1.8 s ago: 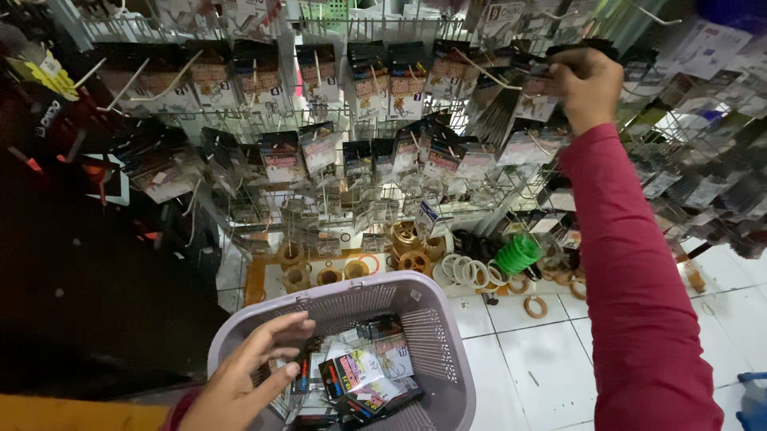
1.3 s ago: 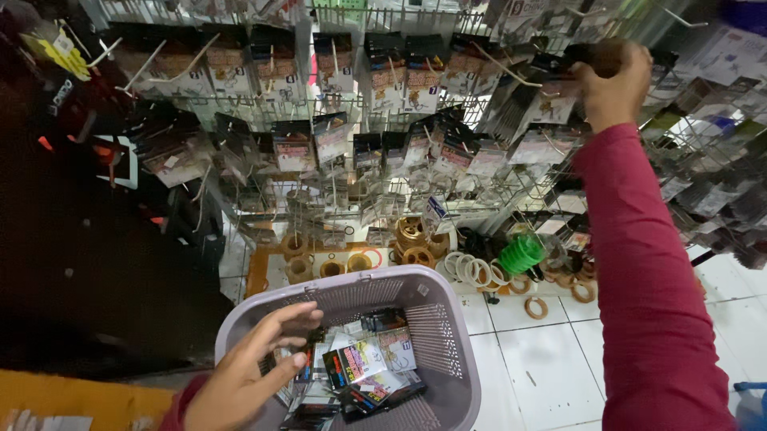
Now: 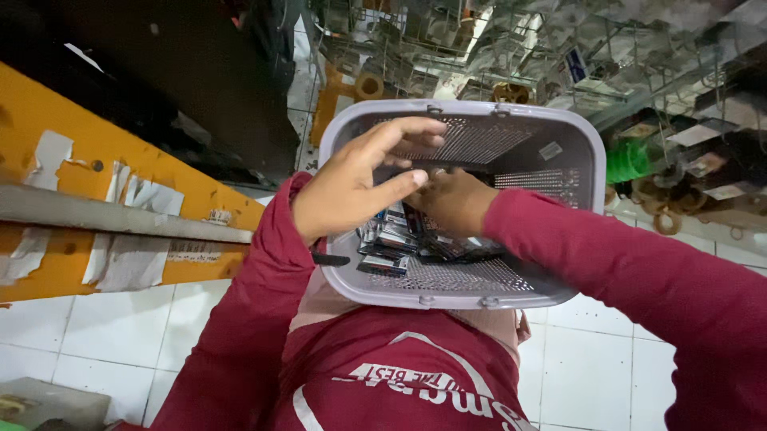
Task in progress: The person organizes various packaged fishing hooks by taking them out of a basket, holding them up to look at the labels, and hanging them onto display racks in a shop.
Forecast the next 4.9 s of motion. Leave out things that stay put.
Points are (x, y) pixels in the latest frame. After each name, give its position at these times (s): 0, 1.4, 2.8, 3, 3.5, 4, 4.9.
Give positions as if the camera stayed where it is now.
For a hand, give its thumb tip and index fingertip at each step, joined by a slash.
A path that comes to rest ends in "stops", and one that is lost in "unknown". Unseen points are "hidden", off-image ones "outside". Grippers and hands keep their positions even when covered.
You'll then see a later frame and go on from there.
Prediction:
size 6 Wormer hook packet: hidden (474, 138) (528, 110) (537, 106) (538, 111) (505, 123) (465, 9)
left hand: (423, 178)/(442, 134) (423, 191)/(425, 183) (413, 171)/(411, 107) (410, 167)/(411, 126) (409, 154)/(410, 107) (410, 162)/(411, 118) (396, 154)/(394, 127)
right hand: (435, 224)/(407, 202) (477, 147)/(490, 68) (552, 101)/(589, 27) (565, 100)/(602, 67) (563, 100)/(582, 59) (530, 114)/(539, 77) outside

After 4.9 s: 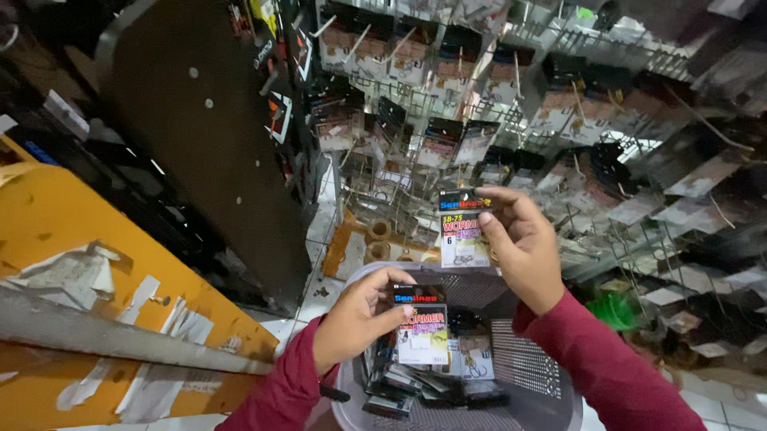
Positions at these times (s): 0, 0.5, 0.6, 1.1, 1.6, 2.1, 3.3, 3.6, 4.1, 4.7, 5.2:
size 6 Wormer hook packet: (465, 229) (451, 246) (455, 244) (502, 143) (516, 177) (511, 172) (512, 167) hidden hidden hidden hidden
size 4 Wormer hook packet: (421, 324) (429, 328) (430, 328) (431, 329) (429, 329) (424, 325) (425, 328) (422, 323) (434, 234) (437, 152) (442, 146)
left hand: (414, 317)/(413, 295) (421, 319)/(424, 297) (423, 320)/(424, 300) (421, 321)/(421, 300) (415, 322)/(417, 298) (411, 317)/(412, 297) (411, 319)/(413, 299) (410, 315)/(411, 294) (410, 294)/(406, 256) (415, 305)/(416, 268) (423, 295)/(427, 262)
right hand: (486, 221)/(482, 198) (469, 240)/(458, 228) (473, 237)/(462, 225) (525, 141)/(519, 123) (532, 179)/(525, 164) (527, 173)/(525, 155) (527, 174)/(530, 151) (509, 177)/(513, 153) (439, 230)/(447, 184) (437, 161)/(448, 137) (451, 177)/(447, 162)

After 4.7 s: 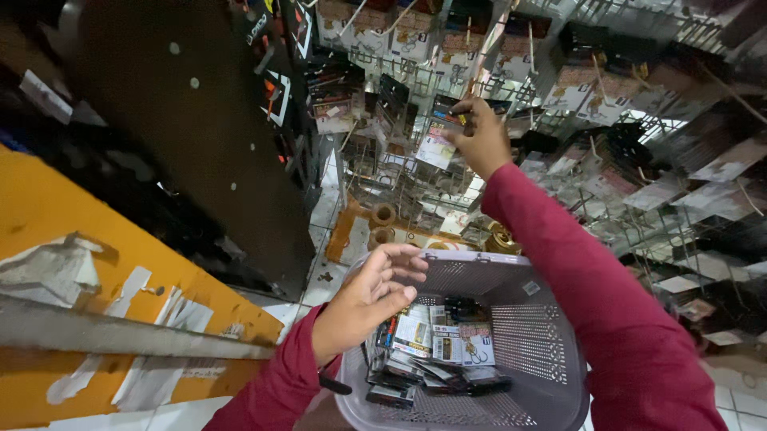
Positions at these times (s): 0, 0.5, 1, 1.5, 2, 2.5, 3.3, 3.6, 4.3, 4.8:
size 12 Wormer hook packet: hidden hidden hidden hidden hidden hidden (440, 276) (452, 303) (506, 265) (503, 212)
size 2 Wormer hook packet: hidden hidden hidden hidden hidden hidden (414, 304) (413, 318) (433, 283) (392, 296)
left hand: (416, 299)/(418, 259) (424, 288)/(430, 252) (422, 284)/(429, 252) (430, 306)/(438, 275) (431, 310)/(439, 280) (428, 311)/(436, 280) (438, 324)/(438, 307) (436, 336)/(420, 340) (416, 303)/(422, 268) (417, 338)/(410, 276)
right hand: (442, 142)/(454, 116) (456, 160)/(452, 143) (430, 303)/(430, 303) (424, 372)/(429, 353) (444, 393)/(432, 356) (446, 359)/(434, 343) (458, 303)/(461, 243) (454, 319)/(447, 266) (517, 259)/(511, 222) (523, 245)/(529, 235)

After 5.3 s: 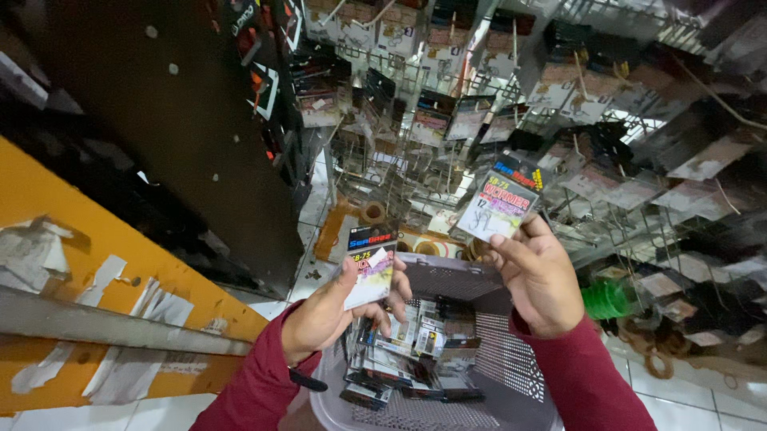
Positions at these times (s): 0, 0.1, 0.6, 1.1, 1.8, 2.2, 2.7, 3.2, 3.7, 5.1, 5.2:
size 12 Wormer hook packet: (501, 204) (497, 204) (487, 208) (486, 208) (489, 204) (576, 209) (687, 254) outside outside hidden hidden
size 2 Wormer hook packet: (370, 268) (370, 269) (367, 265) (367, 266) (377, 266) (372, 272) (366, 268) (355, 267) (357, 261) (393, 290) (395, 295)
left hand: (351, 266)/(406, 277) (346, 265)/(407, 284) (345, 265)/(405, 283) (346, 266)/(403, 284) (354, 265)/(407, 282) (345, 262)/(398, 283) (343, 261)/(391, 278) (327, 258)/(392, 272) (331, 254)/(387, 270) (366, 282)/(395, 278) (375, 283)/(415, 297)
right hand: (492, 242)/(505, 219) (495, 246)/(504, 218) (488, 249)/(491, 222) (486, 249)/(489, 221) (490, 240)/(493, 218) (574, 245)/(582, 237) (683, 280)/(710, 278) outside outside (421, 302)/(426, 294) (422, 298)/(431, 300)

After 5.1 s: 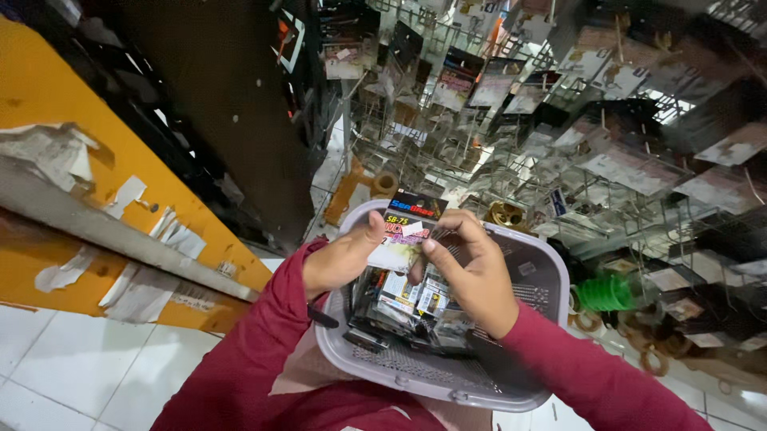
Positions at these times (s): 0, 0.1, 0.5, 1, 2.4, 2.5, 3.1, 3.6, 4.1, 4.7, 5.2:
size 2 Wormer hook packet: (405, 231) (406, 236) (442, 206) (405, 94) (330, 71) (336, 78) (346, 61) stops
left hand: (378, 224)/(406, 228) (388, 224)/(425, 249) (392, 224)/(440, 258) (398, 259)/(432, 270) (394, 251)/(423, 262) (395, 251)/(425, 262) (394, 247)/(428, 253) (403, 252)/(433, 257) (405, 257)/(433, 259) (398, 260)/(428, 257) (404, 290)/(411, 215)
right hand: (431, 248)/(436, 243) (432, 245)/(440, 249) (469, 214)/(470, 215) (421, 95)/(421, 71) (348, 89)/(335, 53) (349, 90)/(335, 53) (396, 123)/(389, 102) (426, 282)/(433, 274) (408, 308)/(402, 281) (406, 300)/(412, 288) (418, 276)/(425, 261)

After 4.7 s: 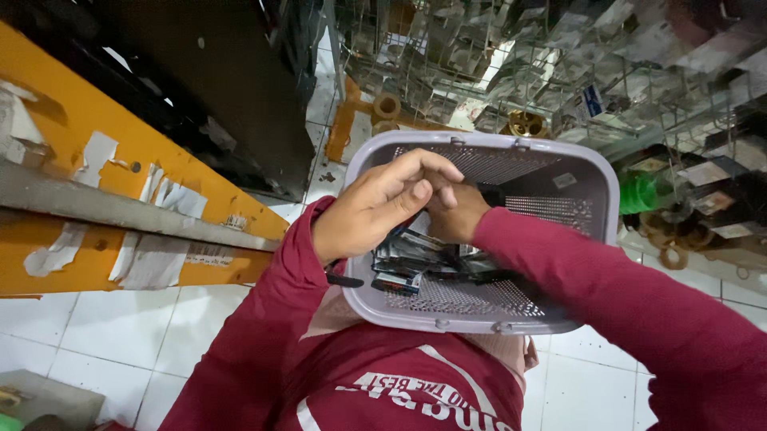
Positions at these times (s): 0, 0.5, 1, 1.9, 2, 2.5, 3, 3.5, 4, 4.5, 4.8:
stack of Wormer hook packets: hidden (452, 178) (420, 191) (399, 149) (402, 137) (392, 146) (410, 138) (420, 160) (413, 151) stops
size 6 Wormer hook packet: hidden hidden hidden (428, 156) (434, 145) (449, 128) (497, 2) outside outside outside outside
left hand: (428, 186)/(462, 179) (441, 223)/(436, 129) (437, 247)/(427, 117) (410, 161)/(430, 142) (416, 144)/(426, 118) (393, 167)/(399, 138) (407, 157)/(416, 128) (414, 178)/(423, 148) (408, 172)/(416, 143) stops
right hand: (427, 229)/(431, 216) (447, 204)/(454, 184) (443, 212)/(425, 193) (445, 184)/(472, 153) (447, 170)/(473, 138) (458, 140)/(468, 120) (516, 2)/(520, 1) outside outside outside outside

